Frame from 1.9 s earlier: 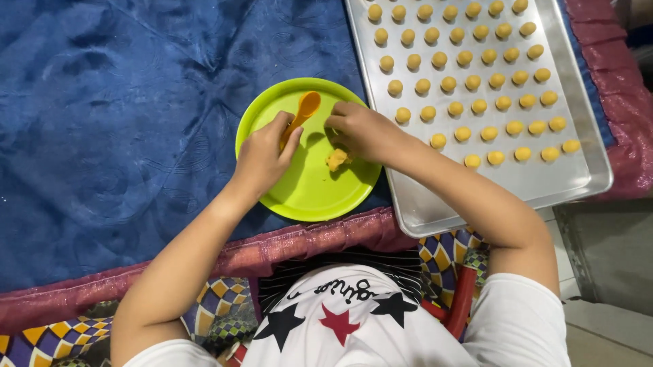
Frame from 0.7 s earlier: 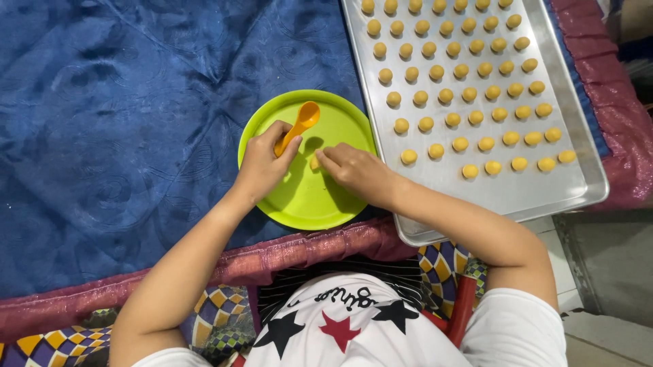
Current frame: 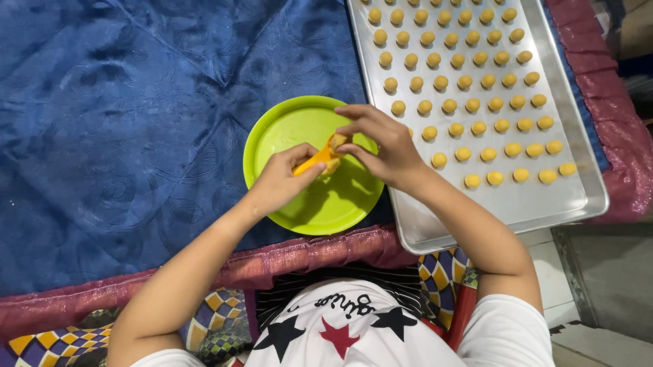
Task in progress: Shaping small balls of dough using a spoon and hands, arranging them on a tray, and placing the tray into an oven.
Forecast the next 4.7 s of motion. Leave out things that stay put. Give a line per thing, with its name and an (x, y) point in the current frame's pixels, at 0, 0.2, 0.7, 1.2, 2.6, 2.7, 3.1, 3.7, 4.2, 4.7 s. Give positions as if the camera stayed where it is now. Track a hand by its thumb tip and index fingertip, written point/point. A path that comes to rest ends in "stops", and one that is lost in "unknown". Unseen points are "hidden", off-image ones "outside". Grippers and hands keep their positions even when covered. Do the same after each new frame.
orange plastic measuring spoon: (319, 158) (318, 160) (327, 168) (327, 168) (325, 166) (323, 159) (302, 143) (316, 176) stops
yellow dough ball: (338, 141) (335, 140) (348, 152) (348, 152) (339, 142) (338, 141) (361, 130) (351, 153) (338, 182) hidden
left hand: (321, 165)/(322, 163) (323, 166)/(324, 166) (328, 173)/(327, 172) (329, 172)/(327, 172) (326, 171)/(324, 171) (321, 167)/(316, 160) (309, 144)/(297, 111) (353, 82)/(393, 57) (287, 68)/(348, 32) (338, 107)/(367, 88)
right hand: (338, 146)/(337, 131) (347, 140)/(331, 123) (345, 157)/(333, 153) (337, 165)/(329, 149) (340, 145)/(337, 133) (345, 136)/(341, 120) (362, 126)/(348, 124) (352, 124)/(344, 101) (315, 197)/(299, 127) (302, 202)/(278, 127)

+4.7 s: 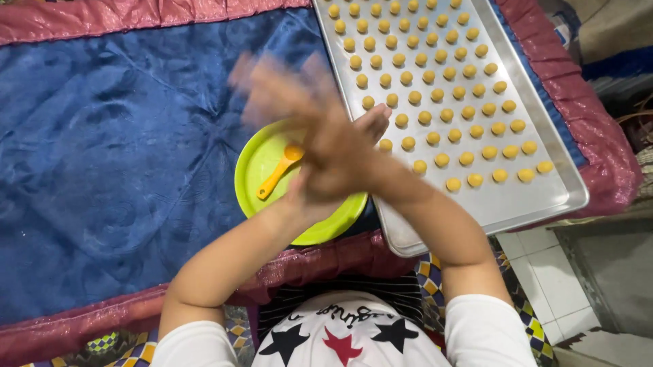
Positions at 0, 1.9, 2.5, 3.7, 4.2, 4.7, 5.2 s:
orange plastic measuring spoon: (281, 170) (281, 170) (281, 170) (287, 158) (280, 145) (295, 163) (300, 168)
yellow dough ball: hidden hidden (322, 149) hidden (429, 185) stops
yellow dough ball: (315, 178) (315, 178) (315, 178) (315, 178) (313, 181) (323, 150) (316, 159)
left hand: (312, 120)/(338, 102) (351, 149)/(370, 112) (311, 103)/(350, 88) (283, 171)/(272, 169) (276, 155)/(272, 162) (289, 169)/(289, 167) (293, 173)/(298, 170)
right hand: (284, 206)/(257, 140) (312, 188)/(277, 124) (324, 165)/(322, 134) (378, 158)/(367, 145) (322, 176)/(310, 176) (322, 161)/(319, 143) (324, 161)/(310, 143)

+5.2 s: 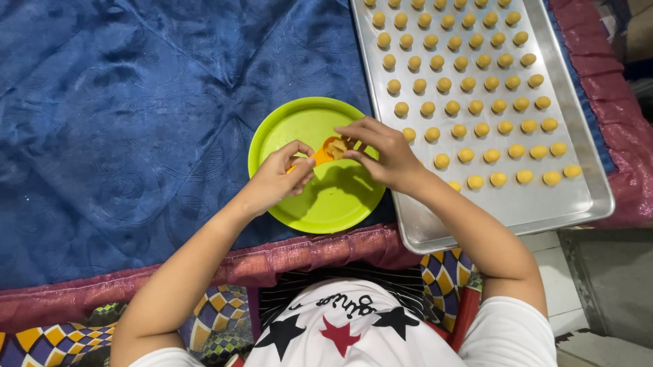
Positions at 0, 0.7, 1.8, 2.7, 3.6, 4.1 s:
orange plastic measuring spoon: (319, 157) (328, 165) (322, 162) (326, 170) (320, 165) (295, 144)
yellow dough ball: (337, 149) (347, 155) (337, 149) (342, 164) (353, 147) (360, 137)
left hand: (309, 160)/(315, 157) (320, 169)/(322, 169) (316, 164)/(320, 163) (322, 173)/(321, 174) (321, 166)/(319, 167) (302, 145)/(285, 122)
right hand: (344, 151)/(332, 130) (356, 131)/(331, 137) (339, 149)/(331, 137) (339, 150)/(335, 148) (336, 150)/(333, 140) (362, 133)/(349, 129)

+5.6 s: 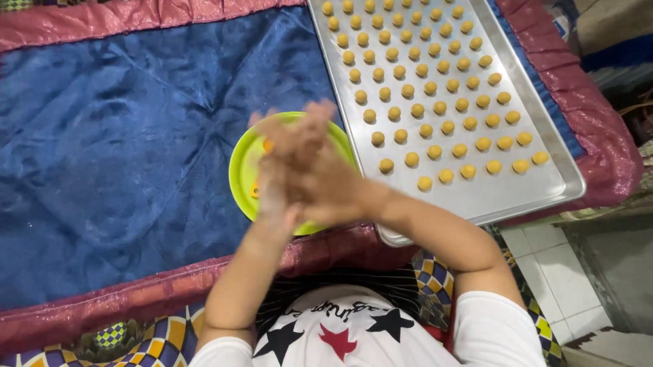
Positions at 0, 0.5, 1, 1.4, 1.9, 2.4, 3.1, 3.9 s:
yellow dough ball: hidden hidden hidden (420, 163) (392, 184) (394, 187) (399, 191) (399, 191)
small scrap of yellow dough: (328, 165) (328, 165) (328, 165) (328, 165) (328, 165) hidden hidden (268, 173)
left hand: (296, 152)/(307, 126) (302, 162)/(334, 137) (313, 146)/(347, 131) (274, 152)/(293, 129) (255, 158)/(281, 141) (222, 170)/(243, 153) (242, 159)/(267, 145) (253, 134)/(264, 124)
right hand: (283, 220)/(244, 167) (287, 212)/(261, 149) (327, 196)/(323, 169) (410, 178)/(414, 153) (387, 196)/(390, 176) (329, 166)/(328, 164) (278, 198)/(273, 188) (300, 202)/(285, 169)

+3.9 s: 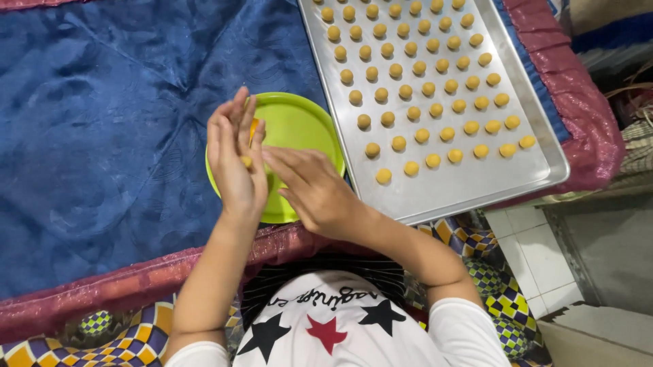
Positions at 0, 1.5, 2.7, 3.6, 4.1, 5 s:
metal baking tray of dough balls: (423, 77) (423, 77) (427, 92) (405, 97) (390, 103) (325, 112)
yellow dough ball: (411, 168) (411, 168) (407, 202) (359, 200) (339, 224) (275, 232)
yellow dough ball: (384, 176) (384, 176) (376, 207) (325, 199) (303, 224) (232, 234)
left hand: (225, 120)/(239, 109) (331, 147)/(325, 146) (348, 131)/(337, 127) (319, 159)/(286, 135) (293, 182)/(271, 164) (218, 186)/(197, 168)
right hand: (278, 193)/(260, 158) (415, 154)/(409, 132) (541, 142)/(531, 144) (503, 166)/(499, 173) (496, 188)/(496, 190) (459, 188)/(456, 190)

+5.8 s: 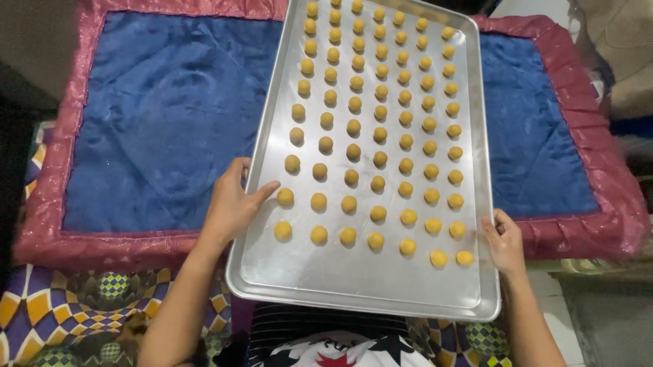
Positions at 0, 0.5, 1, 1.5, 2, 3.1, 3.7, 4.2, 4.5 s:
metal baking tray of dough balls: (373, 141) (366, 100) (361, 63) (360, 50) (354, 41) (363, 56) (366, 55) (360, 56) (351, 52)
yellow dough ball: (318, 234) (306, 191) (296, 169) (293, 155) (286, 158) (286, 159) (290, 161) (283, 165) (281, 168)
yellow dough ball: (283, 230) (269, 185) (259, 163) (251, 149) (242, 154) (244, 151) (249, 152) (242, 157) (239, 162)
left hand: (279, 187)/(259, 169) (267, 139)/(245, 121) (257, 113)/(234, 94) (248, 101)/(222, 84) (235, 101)/(207, 79) (244, 107)/(219, 81) (248, 108)/(227, 84) (239, 107)/(219, 83) (229, 109)/(209, 84)
right hand: (480, 214)/(480, 223) (474, 181)/(473, 192) (470, 156)/(470, 164) (479, 141)/(477, 152) (484, 133)/(483, 144) (480, 151)/(480, 160) (483, 159)/(483, 168) (478, 161)/(478, 171) (472, 157)/(472, 167)

